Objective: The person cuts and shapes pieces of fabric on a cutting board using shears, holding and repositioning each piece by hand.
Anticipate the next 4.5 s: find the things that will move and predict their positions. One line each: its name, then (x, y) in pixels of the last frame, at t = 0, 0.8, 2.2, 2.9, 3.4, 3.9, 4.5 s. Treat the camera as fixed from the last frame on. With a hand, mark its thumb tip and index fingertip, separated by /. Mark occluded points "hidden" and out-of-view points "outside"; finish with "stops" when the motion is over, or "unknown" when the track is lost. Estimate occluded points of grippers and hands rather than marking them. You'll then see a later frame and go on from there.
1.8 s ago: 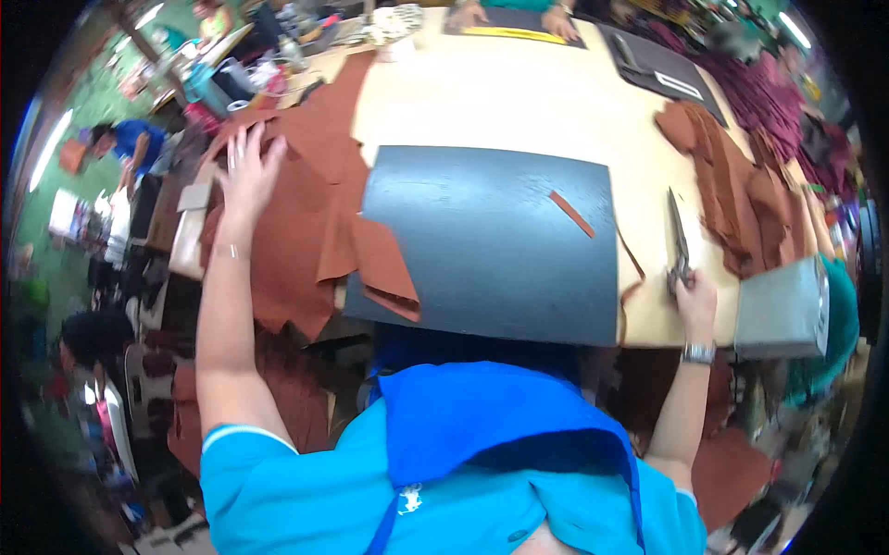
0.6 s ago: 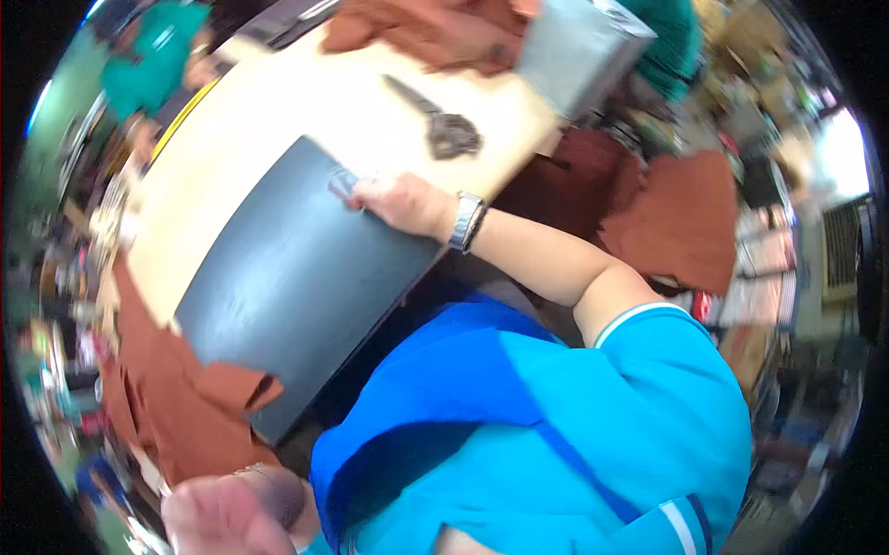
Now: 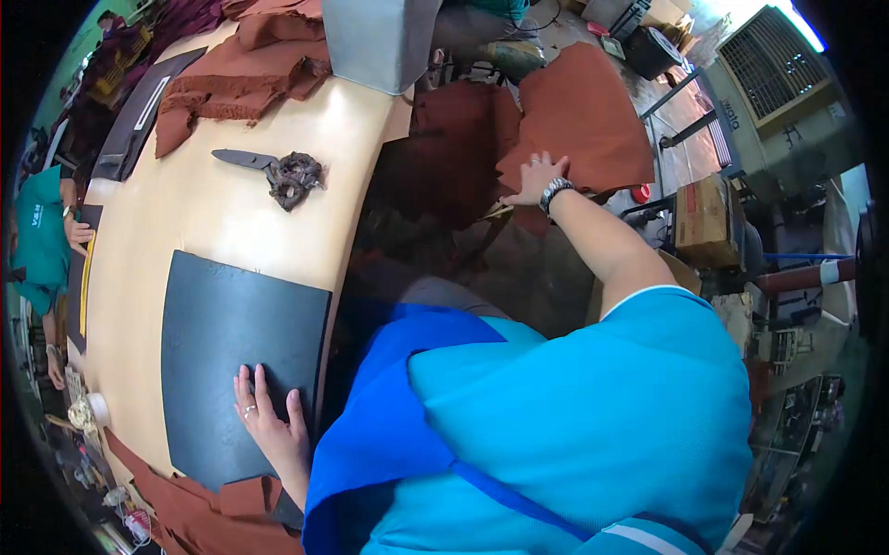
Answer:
large shears with wrapped handles: (274, 171) (274, 171) (274, 171) (267, 168) (266, 166) (268, 165) (280, 215)
large irregular brown fabric piece: (581, 122) (529, 35) (116, 465) (144, 444) (120, 466) (135, 433) (153, 466)
left hand: (290, 393)/(258, 366) (288, 396)/(252, 371) (167, 465)/(159, 458) (203, 388)/(170, 377) (209, 405)/(193, 402) (214, 397)/(172, 387) (237, 375)/(202, 355)
right hand: (517, 197)/(528, 171) outside (235, 309)/(233, 323) (287, 186)/(285, 170) (283, 184)/(283, 170) (285, 185)/(289, 166) (288, 231)/(299, 241)

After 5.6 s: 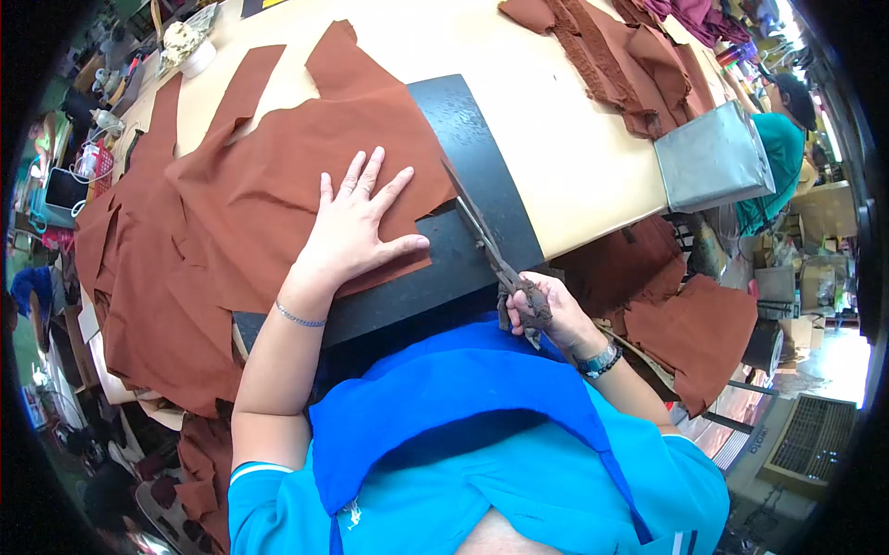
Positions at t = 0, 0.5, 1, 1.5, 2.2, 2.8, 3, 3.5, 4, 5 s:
large shears with wrapped handles: (497, 261) (501, 266) (504, 264) (506, 260) (516, 268) (523, 269) (523, 268) (523, 265) (524, 261) (529, 247)
large irregular brown fabric piece: hidden (315, 186) (323, 184) (331, 182) hidden hidden hidden (373, 209) (376, 217) (383, 232)
right hand: (513, 297)/(511, 303) (517, 305)/(515, 314) (512, 297)/(511, 307) (513, 293)/(509, 299) (514, 293)/(511, 304) (513, 288)/(512, 302) (519, 287)/(514, 303) (517, 289)/(509, 299) (514, 280)/(506, 292) (527, 266)/(511, 281)

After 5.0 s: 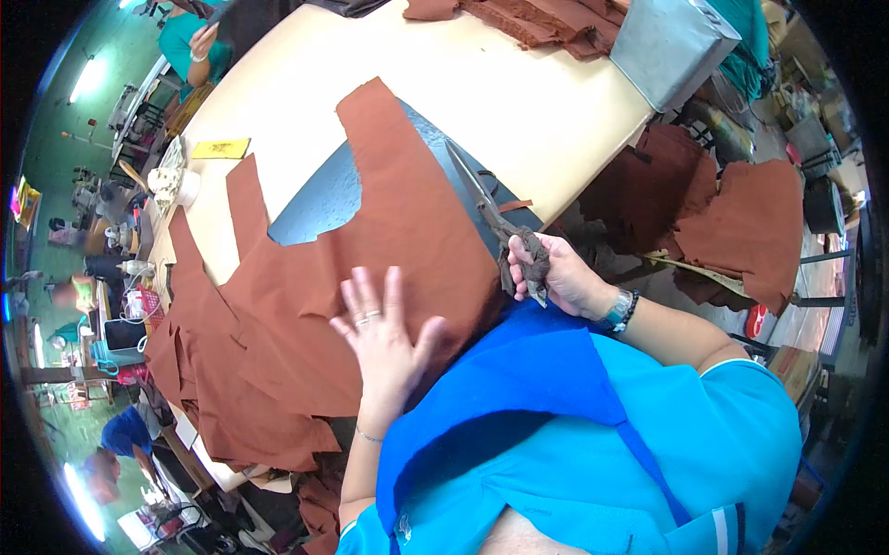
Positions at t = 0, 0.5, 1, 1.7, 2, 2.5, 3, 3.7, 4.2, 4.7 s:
large shears with wrapped handles: (497, 222) (524, 221) (519, 231) (519, 243) (520, 241) (520, 237) (525, 242) (521, 237) (550, 197) (548, 199)
large irregular brown fabric piece: (382, 264) (285, 301) (268, 313) (300, 314) (300, 316) (302, 314) (303, 311) (306, 307) (308, 305) (363, 186)
left hand: (438, 319)/(390, 272) (258, 351)/(253, 323) (359, 198)/(345, 174) (434, 275)/(420, 230) (433, 274)/(421, 231) unknown
right hand: (515, 238)/(511, 257) (542, 246)/(550, 266) (548, 251)/(554, 278) (539, 266)/(548, 282) (547, 271)/(550, 283) (548, 271)/(553, 283) (549, 273)/(549, 282) (543, 269)/(545, 279) (571, 214)/(564, 245) (569, 232)/(569, 251)

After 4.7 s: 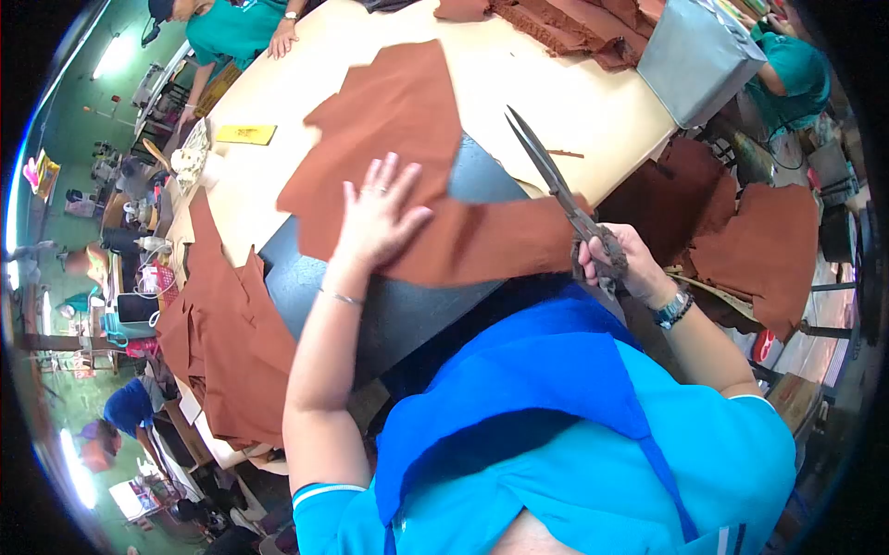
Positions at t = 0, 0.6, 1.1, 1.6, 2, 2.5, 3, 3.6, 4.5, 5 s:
large shears with wrapped handles: (571, 208) (565, 245) (573, 279) (562, 278) (570, 278) (560, 278) (548, 275) (547, 273) (542, 265) (536, 263)
large irregular brown fabric piece: (389, 180) (326, 195) (327, 205) (328, 205) (330, 207) (330, 209) (331, 207) (338, 215) (338, 223) (338, 227)
left hand: (428, 213)/(412, 167) (469, 329)/(460, 261) (446, 311)/(472, 273) (450, 313)/(476, 275) (450, 312)/(476, 275) (450, 312)/(477, 275) (457, 312)/(480, 275) (435, 286)/(387, 236) unknown
right hand: (589, 243)/(587, 261) (599, 275)/(609, 285) (622, 299)/(625, 313) (602, 311)/(608, 312) (616, 311)/(623, 314) (603, 307)/(610, 311) (592, 307)/(598, 313) (587, 302)/(595, 301) (586, 294)/(598, 294) (578, 288)/(588, 290)

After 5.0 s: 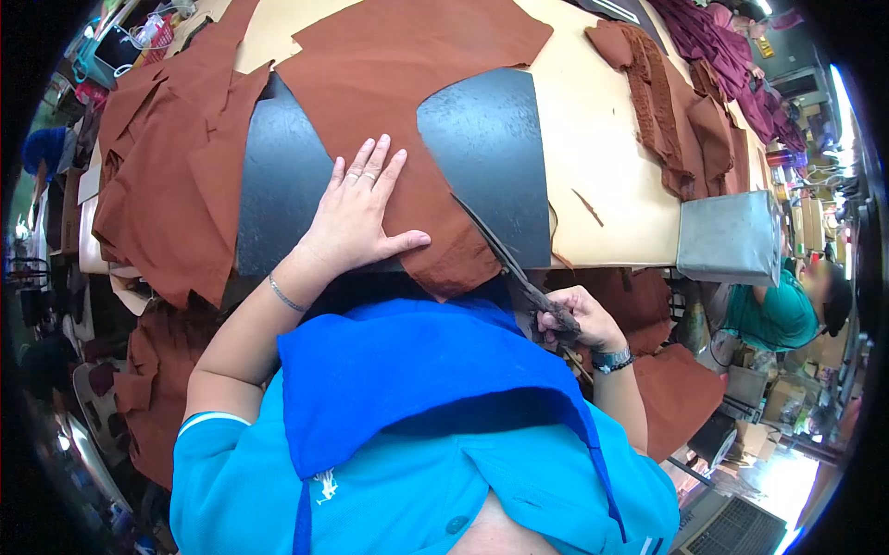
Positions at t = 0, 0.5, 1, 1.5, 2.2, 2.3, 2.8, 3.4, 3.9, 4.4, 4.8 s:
large shears with wrapped handles: (520, 276) (509, 271) (505, 265) (500, 258) (500, 264) (501, 264) (502, 269) (490, 255) (492, 255) stops
large irregular brown fabric piece: (382, 108) (386, 113) (389, 117) (396, 108) (398, 119) (398, 120) (399, 123) (408, 100) (402, 107) stops
right hand: (541, 322)/(544, 328) (534, 315)/(536, 324) (528, 309)/(530, 317) (522, 301)/(523, 314) (520, 305)/(523, 314) (522, 307)/(525, 316) (515, 303)/(515, 314) (511, 297)/(507, 308) stops

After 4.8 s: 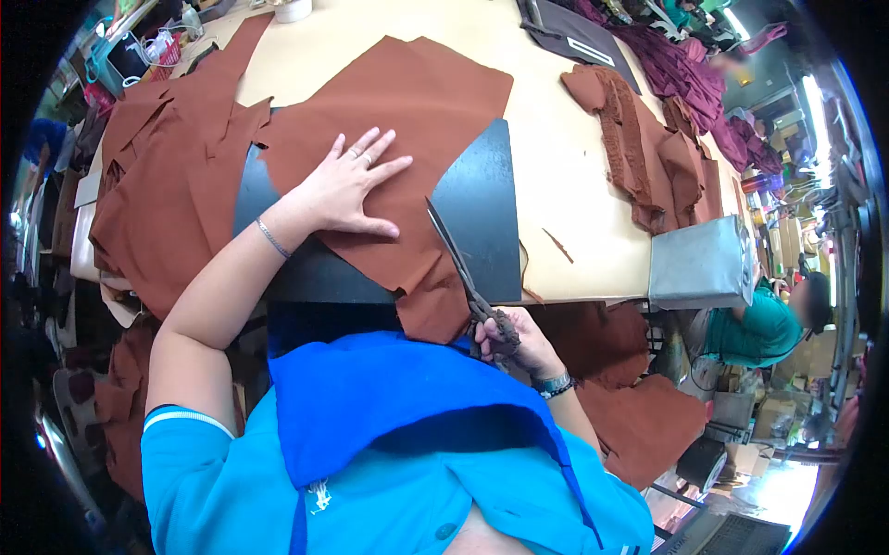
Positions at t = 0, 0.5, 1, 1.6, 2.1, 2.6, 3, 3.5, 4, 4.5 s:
large shears with wrapped handles: (471, 289) (473, 291) (473, 291) (478, 292) (479, 290) (479, 289) (478, 278) (476, 272) (477, 267) (471, 256)
large irregular brown fabric piece: (382, 153) (366, 160) (364, 166) (362, 173) hidden hidden hidden hidden hidden (358, 203)
left hand: (393, 230)/(404, 158) (405, 244)/(398, 169) unknown
right hand: (483, 322)/(481, 337) (482, 323)/(479, 336) (483, 317)/(479, 333) (484, 317)/(477, 328) (484, 317)/(479, 331) (484, 311)/(478, 325) (483, 305)/(476, 321) (484, 304)/(479, 320) (481, 292)/(478, 310) (480, 279)/(477, 301)

